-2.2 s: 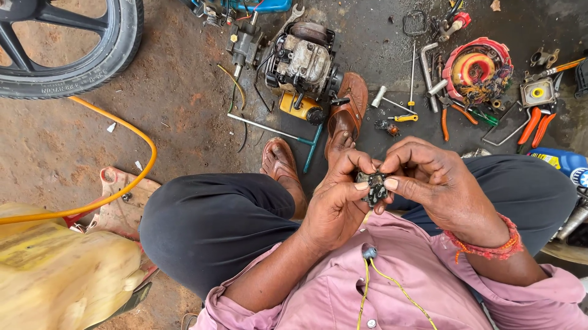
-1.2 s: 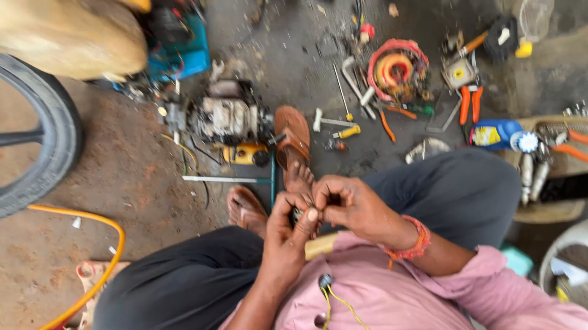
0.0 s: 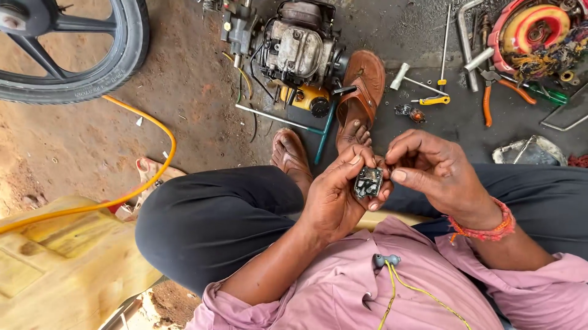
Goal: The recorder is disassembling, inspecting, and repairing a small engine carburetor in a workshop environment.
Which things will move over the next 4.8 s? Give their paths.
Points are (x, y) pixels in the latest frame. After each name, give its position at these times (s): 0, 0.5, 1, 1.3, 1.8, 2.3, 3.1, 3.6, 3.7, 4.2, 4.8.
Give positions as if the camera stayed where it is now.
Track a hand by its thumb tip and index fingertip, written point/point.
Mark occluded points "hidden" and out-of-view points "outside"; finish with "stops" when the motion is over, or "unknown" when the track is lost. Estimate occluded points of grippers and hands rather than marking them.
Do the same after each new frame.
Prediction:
small metal carburetor: (368, 182) (371, 170) (379, 177) (377, 185) (384, 167) (392, 147) (370, 246) (377, 242) (377, 239) (370, 239) (371, 241)
orange-handled circlip pliers: (494, 90) (494, 90) (494, 90) (494, 90) (494, 90) (486, 100) outside outside outside outside outside
left hand: (356, 156)/(367, 165) (349, 145)/(374, 154) (401, 198)/(385, 154) (394, 202)/(387, 162) (431, 222)/(445, 190) (414, 177)/(402, 127) (390, 267)/(378, 232) (395, 254)/(383, 228) (394, 249)/(382, 224) (385, 243)/(374, 221) (378, 243)/(368, 224)
right hand: (396, 175)/(392, 159) (394, 161)/(388, 148) (514, 180)/(532, 152) (521, 118)/(533, 91) (521, 91)/(524, 83) (484, 100)/(469, 95) (499, 256)/(488, 201) (413, 271)/(409, 233) (408, 268)/(406, 231) (393, 264)/(391, 233) (393, 261)/(392, 230)

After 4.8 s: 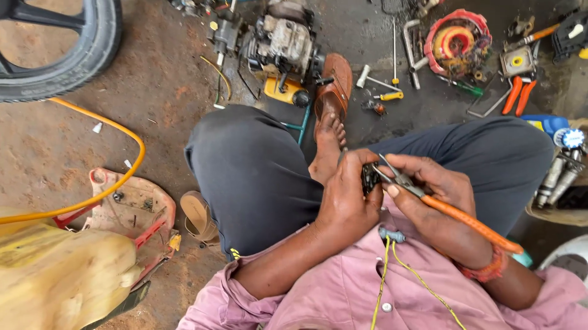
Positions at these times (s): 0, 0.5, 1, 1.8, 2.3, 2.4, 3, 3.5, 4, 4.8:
small metal carburetor: (371, 177) (374, 184) (377, 193) (374, 174) (379, 183) (383, 183) (380, 182) (387, 179) (400, 177) (393, 182)
orange-handled circlip pliers: (427, 200) (451, 186) (463, 186) (448, 196) (456, 197) (457, 201) (449, 224) (473, 202) (458, 198) (452, 208)
left hand: (374, 182)/(369, 158) (386, 196)/(382, 169) (394, 205)/(389, 180) (380, 191)/(361, 146) (390, 201)/(389, 157) (394, 204)/(395, 158) (389, 200)/(388, 153) (390, 198)/(391, 158) (387, 192)/(392, 156) (377, 177)/(384, 160)
right hand: (391, 191)/(387, 164) (403, 190)/(389, 164) (407, 197)/(387, 173) (410, 187)/(396, 175) (417, 195)/(403, 186) (419, 196)/(405, 185) (411, 202)/(404, 188) (438, 186)/(453, 159) (418, 185)/(440, 151) (408, 199)/(432, 161)

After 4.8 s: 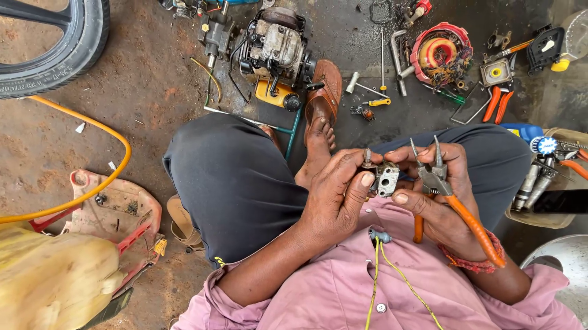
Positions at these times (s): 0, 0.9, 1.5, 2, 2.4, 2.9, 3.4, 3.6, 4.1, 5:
small metal carburetor: (384, 179) (399, 185) (411, 189) (400, 186) (390, 178) (389, 161) (384, 157) (383, 158) (388, 163) (375, 138)
orange-handled circlip pliers: (446, 195) (503, 176) (504, 183) (502, 183) (501, 181) (497, 195) (496, 180) (481, 173) (477, 169) (476, 161)
left hand: (369, 173)/(376, 157) (410, 227)/(443, 250) (397, 181)/(410, 165) (390, 183)/(395, 164) (382, 174)/(383, 166) (381, 166)/(380, 154) (373, 157)/(374, 145) (369, 156)/(374, 145) (375, 161)/(380, 146) (361, 141)/(368, 124)
right hand: (398, 196)/(422, 158) (491, 160)/(509, 152) (487, 161)/(500, 153) (484, 160)/(495, 151) (482, 158)/(496, 152) (475, 171)/(480, 155) (472, 155)/(490, 144) (470, 155)/(492, 149) (466, 150)/(486, 148) (462, 145)/(479, 134)

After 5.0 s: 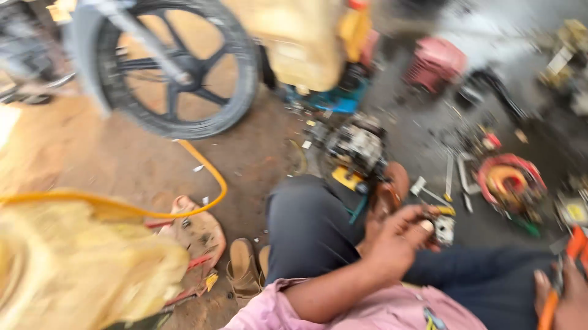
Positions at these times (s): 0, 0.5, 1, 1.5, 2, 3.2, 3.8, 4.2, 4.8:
small metal carburetor: (442, 228) (422, 241) (427, 253) (425, 255) (425, 255) (417, 248) (415, 247) (417, 243) (416, 237)
orange-handled circlip pliers: (553, 298) (542, 321) (499, 305) (484, 306) (477, 305) (482, 294) (480, 297) (479, 304) (470, 317)
left hand: (428, 227)/(437, 215) (416, 208)/(430, 232) (421, 216)/(434, 235) (420, 218)/(427, 234) (415, 217)/(428, 228) (412, 213)/(422, 231) (413, 217)/(422, 235) (409, 212)/(422, 228) (403, 206)/(416, 221)
right hand: (535, 275)/(557, 269) (517, 300)/(504, 282) (457, 285)/(452, 269) (450, 276)/(450, 258) (446, 273)/(445, 257) (442, 273)/(432, 261) (441, 275)/(432, 262) (436, 282)/(429, 266) (434, 302)/(423, 271)

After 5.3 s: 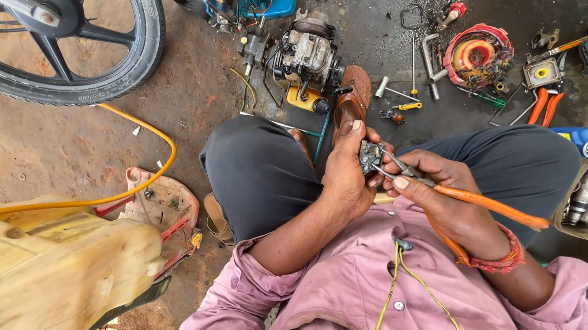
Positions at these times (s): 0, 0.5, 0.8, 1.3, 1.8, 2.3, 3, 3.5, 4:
small metal carburetor: (370, 157) (368, 155) (366, 154) (361, 149) (362, 149) (361, 148) (364, 152) (370, 154) (362, 135)
orange-handled circlip pliers: (435, 191) (433, 190) (429, 189) (430, 190) (423, 188) (422, 192) (432, 184) (447, 167) (458, 198)
left hand: (354, 122)/(371, 136) (352, 121)/(369, 135) (348, 122)/(366, 134) (341, 120)/(362, 131) (341, 121)/(362, 131) (338, 122)/(360, 131) (342, 118)/(361, 131) (359, 121)/(375, 138) (342, 120)/(360, 123)
right hand: (399, 180)/(386, 169) (397, 178)/(384, 166) (394, 174)/(381, 161) (397, 171)/(384, 158) (386, 173)/(376, 161) (387, 172)/(381, 158) (392, 173)/(385, 158) (407, 170)/(389, 162) (409, 207)/(394, 192)

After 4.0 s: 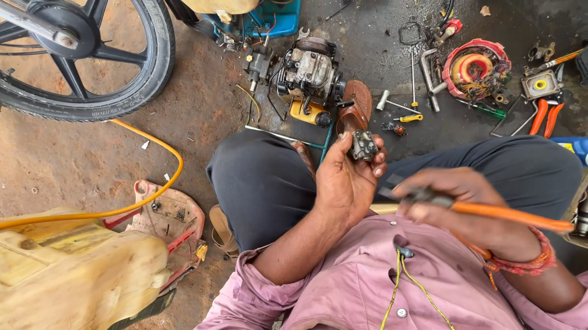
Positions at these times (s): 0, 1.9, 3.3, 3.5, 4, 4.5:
small metal carburetor: (363, 146) hidden (347, 88) (340, 93) (330, 150) (332, 150)
orange-handled circlip pliers: (457, 207) (431, 145) stops
green-handled screwdriver: hidden (464, 110) (413, 138) (409, 141) (392, 173) (389, 173)
right hand: (409, 216)/(395, 201) (470, 119)/(473, 119) (421, 156)/(427, 132) (426, 156)/(426, 135) (397, 187)/(389, 175) (402, 182)/(396, 164)

